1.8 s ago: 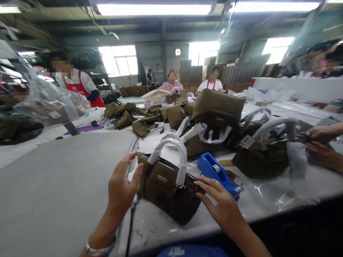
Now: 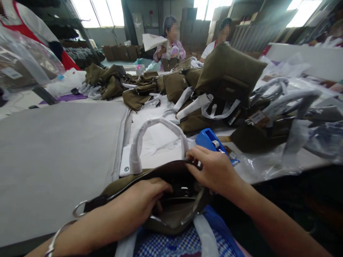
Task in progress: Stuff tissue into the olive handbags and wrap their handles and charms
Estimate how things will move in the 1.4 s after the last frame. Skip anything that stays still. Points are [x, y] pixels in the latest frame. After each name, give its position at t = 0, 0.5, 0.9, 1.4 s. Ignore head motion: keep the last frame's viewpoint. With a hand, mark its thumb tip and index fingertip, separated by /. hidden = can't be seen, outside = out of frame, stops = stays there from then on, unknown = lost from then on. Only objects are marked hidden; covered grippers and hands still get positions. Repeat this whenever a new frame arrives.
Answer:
olive handbag with wrapped handles: [161, 200] [167, 199] [162, 192] [164, 194]
coiled black shoulder strap: hidden [181, 198] [89, 154] hidden
left hand: [157, 197]/[176, 196] [175, 206]/[181, 202] [64, 179]/[79, 169] [124, 144]/[124, 148]
right hand: [189, 163]/[190, 162] [190, 167]/[192, 166] [192, 166]/[193, 166] [194, 172]/[193, 174]

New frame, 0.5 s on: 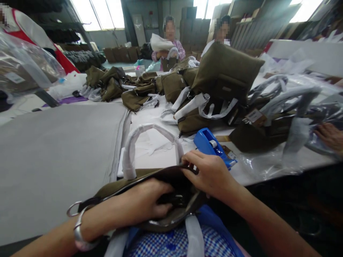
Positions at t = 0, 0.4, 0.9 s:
olive handbag with wrapped handles: [158, 200] [154, 193] [155, 193]
coiled black shoulder strap: [174, 199] [77, 157] hidden
left hand: [167, 207]/[174, 203] [50, 182]/[67, 171] [117, 146]/[119, 150]
right hand: [184, 168]/[185, 167] [186, 167]/[186, 167] [187, 173]/[186, 175]

